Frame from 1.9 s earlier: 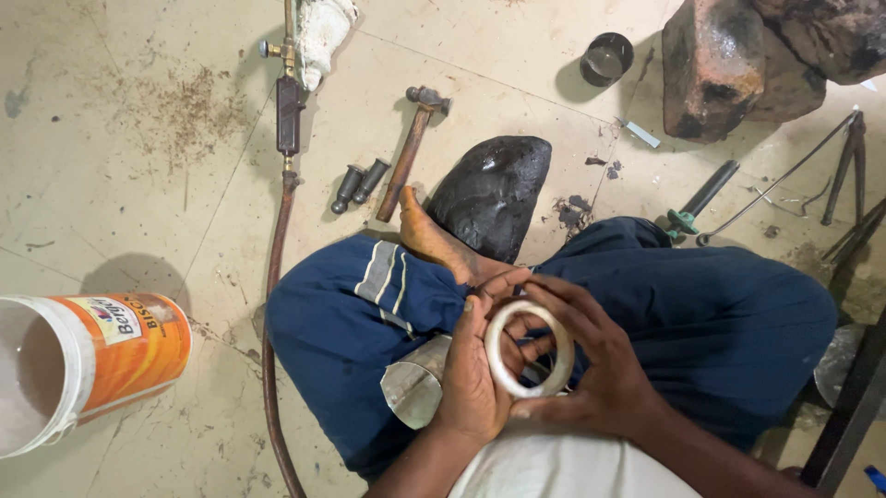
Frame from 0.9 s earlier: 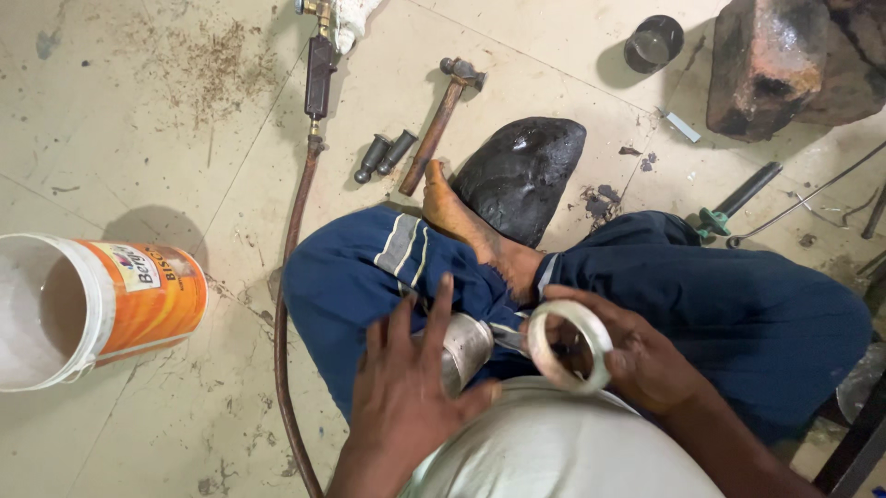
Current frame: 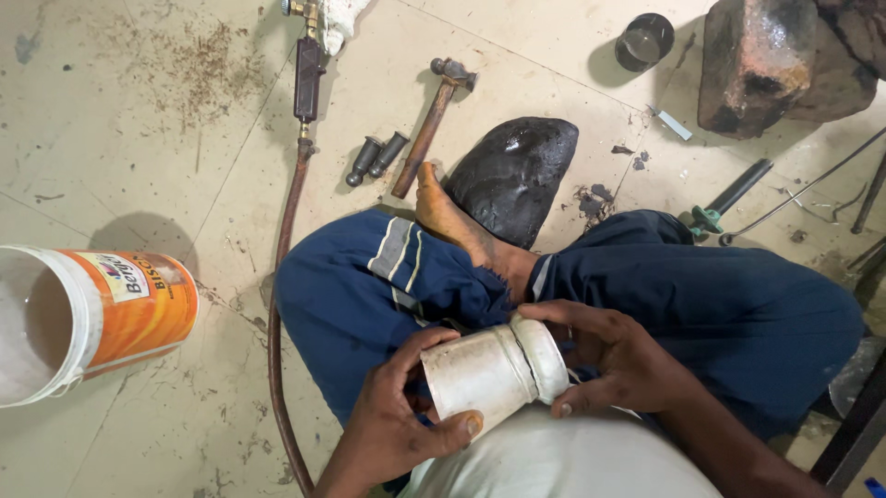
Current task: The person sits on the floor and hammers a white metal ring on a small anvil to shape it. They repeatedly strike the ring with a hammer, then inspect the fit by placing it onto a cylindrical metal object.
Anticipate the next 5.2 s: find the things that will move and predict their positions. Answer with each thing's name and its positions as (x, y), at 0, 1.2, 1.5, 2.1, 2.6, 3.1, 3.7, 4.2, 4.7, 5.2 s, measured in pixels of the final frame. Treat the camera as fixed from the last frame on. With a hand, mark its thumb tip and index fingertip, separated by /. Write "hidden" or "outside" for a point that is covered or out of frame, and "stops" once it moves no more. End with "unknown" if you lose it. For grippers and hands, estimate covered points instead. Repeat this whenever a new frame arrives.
white metal ring: (541, 358) (555, 372) (552, 370) (585, 326) (591, 320) (586, 321) (571, 320) (578, 324) (570, 322) (584, 355)
cylindrical metal cup: (478, 378) (491, 390) (489, 387) (479, 356) (469, 351) stops
left hand: (477, 422)/(453, 337) (486, 446)/(469, 342) (486, 440)/(468, 341) (470, 385)/(451, 299) (600, 388)/(592, 278) (605, 376)/(577, 271) (583, 373)/(564, 268) (581, 368)/(574, 269) (537, 353)/(565, 271) (525, 332)/(590, 285)
right hand: (560, 412)/(524, 315) (575, 422)/(535, 324) (573, 417)/(533, 325) (603, 364)/(581, 279) (619, 355)/(576, 278) (630, 343)/(572, 311) (612, 313)/(570, 301) (630, 317)/(590, 298) (635, 332)/(604, 302) (627, 390)/(634, 297)

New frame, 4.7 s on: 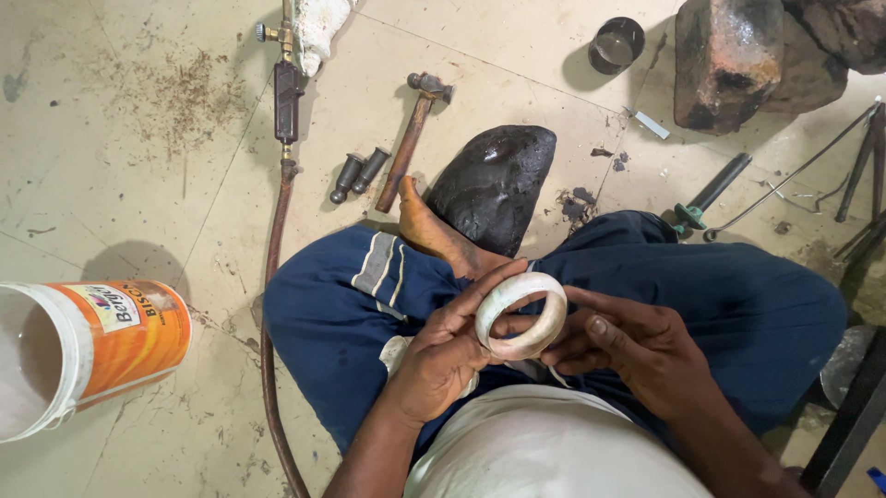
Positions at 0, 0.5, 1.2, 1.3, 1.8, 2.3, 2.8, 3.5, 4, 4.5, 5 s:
white metal ring: (522, 317) (534, 349) (554, 299) (553, 284) (463, 206) (333, 256) (356, 172) (507, 56) (500, 51) (506, 56) (507, 51)
ball-peen hammer with wooden handle: (410, 137) (410, 137) (410, 137) (410, 137) (410, 137) (406, 123) outside (613, 167) (543, 161) (547, 161) (539, 166)
left hand: (488, 351)/(518, 265) (471, 329)/(541, 278) (518, 252)/(537, 234) (545, 262)/(552, 227) (430, 167)/(458, 157) (295, 194)/(344, 214) (318, 120)/(349, 132) outside/(534, 29) outside/(541, 15) outside/(539, 24) outside/(540, 18)
right hand: (596, 324)/(566, 296) (579, 384)/(578, 287) (563, 277)/(561, 249) (563, 269)/(563, 235) (549, 135)/(552, 119) (359, 22)/(387, 25) outside (602, 133)/(613, 104) (533, 118)/(528, 70) (543, 118)/(541, 73) (536, 127)/(533, 80)

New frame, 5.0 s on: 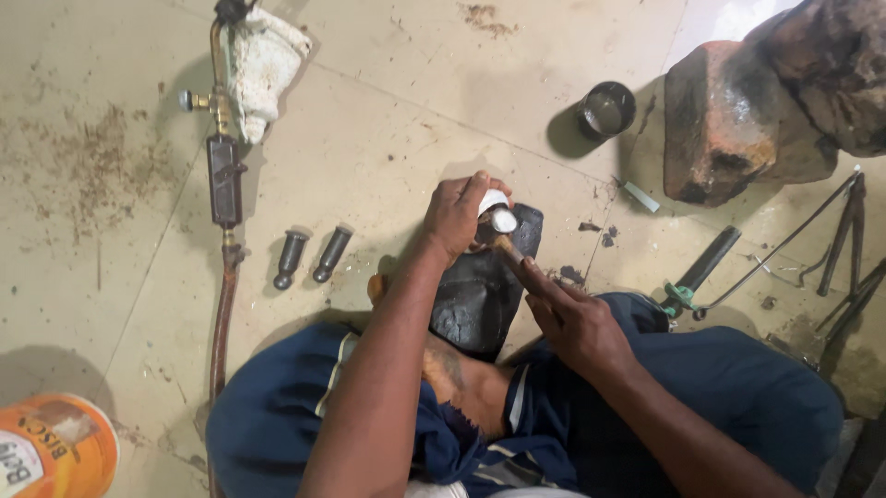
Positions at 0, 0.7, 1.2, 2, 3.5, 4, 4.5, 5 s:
white metal ring: (489, 216) (487, 213) (495, 215) (501, 213) (508, 205) stops
left hand: (497, 149)/(525, 178) (488, 150)/(520, 171) (512, 129)/(528, 182) (491, 140)/(528, 168) (504, 145)/(536, 166) (522, 121)/(542, 177) (505, 128)/(534, 167) (505, 139)/(529, 161)
right hand: (522, 297)/(518, 248) (530, 290)/(529, 240) (543, 289)/(545, 237) (545, 279)/(548, 228) (537, 294)/(534, 239) (541, 292)/(541, 239) (542, 293)/(539, 244) (549, 292)/(550, 237)

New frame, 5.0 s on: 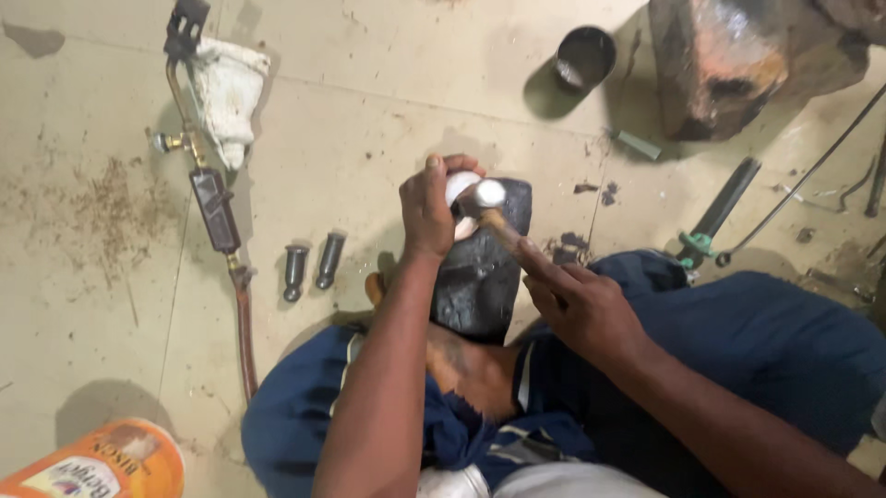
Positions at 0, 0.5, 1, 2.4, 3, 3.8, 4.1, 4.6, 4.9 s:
left hand: (438, 132)/(479, 144) (433, 120)/(493, 135) (447, 129)/(493, 157) (437, 136)/(486, 156) (442, 117)/(498, 150) (442, 141)/(486, 157) (446, 150)/(489, 160) (458, 124)/(498, 177) (445, 138)/(491, 169)
right hand: (522, 277)/(512, 221) (522, 286)/(512, 238) (526, 280)/(517, 227) (529, 277)/(523, 228) (522, 288)/(511, 239) (527, 285)/(517, 239) (521, 290)/(512, 240) (527, 290)/(517, 243) (526, 300)/(516, 248)

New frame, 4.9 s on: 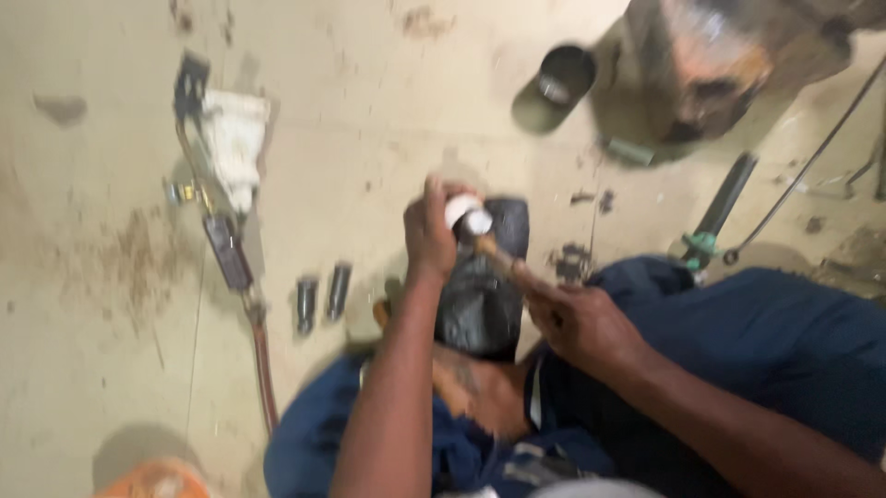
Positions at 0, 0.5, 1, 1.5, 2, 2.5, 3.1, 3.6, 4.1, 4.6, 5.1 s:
ball-peen hammer with wooden handle: (501, 259) (503, 258) (506, 257) (509, 251) (503, 260) (511, 256) (509, 258) (519, 252) (506, 261) stops
left hand: (429, 164)/(479, 189) (428, 181)/(472, 186) (441, 151)/(489, 189) (430, 168)/(481, 182) (421, 160)/(485, 166) (436, 171)/(485, 196) (429, 192)/(470, 191) (451, 152)/(491, 194) (439, 173)/(485, 189) (434, 185)/(478, 189) (442, 164)/(492, 199)
right hand: (527, 314)/(511, 263) (524, 307)/(511, 273) (530, 307)/(517, 265) (533, 298)/(527, 249) (531, 312)/(513, 263) (535, 308)/(523, 268) (536, 313)/(528, 264) (545, 312)/(537, 263) (531, 318)/(522, 286) (531, 319)/(517, 270) (533, 320)/(521, 276)

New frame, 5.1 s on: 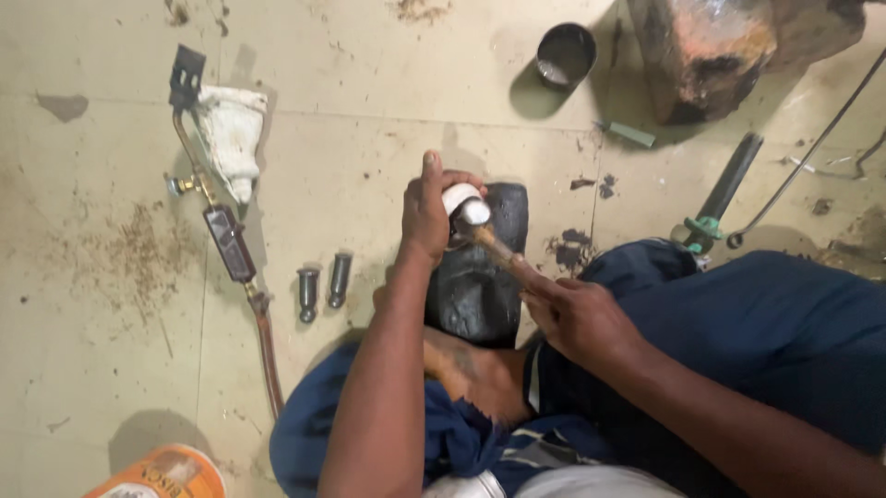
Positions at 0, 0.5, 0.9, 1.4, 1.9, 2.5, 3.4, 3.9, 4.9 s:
left hand: (431, 145)/(484, 181) (419, 161)/(471, 173) (420, 169)/(472, 176) (429, 144)/(483, 176) (426, 155)/(475, 175) (424, 160)/(473, 166) (425, 159)/(474, 179) (420, 179)/(470, 182) (428, 166)/(476, 181)
right hand: (526, 302)/(514, 258) (537, 294)/(527, 248) (528, 306)/(512, 265) (529, 306)/(519, 258) (535, 302)/(523, 252) (532, 310)/(516, 261) (537, 300)/(529, 257) (531, 308)/(520, 259) (527, 314)/(516, 279)

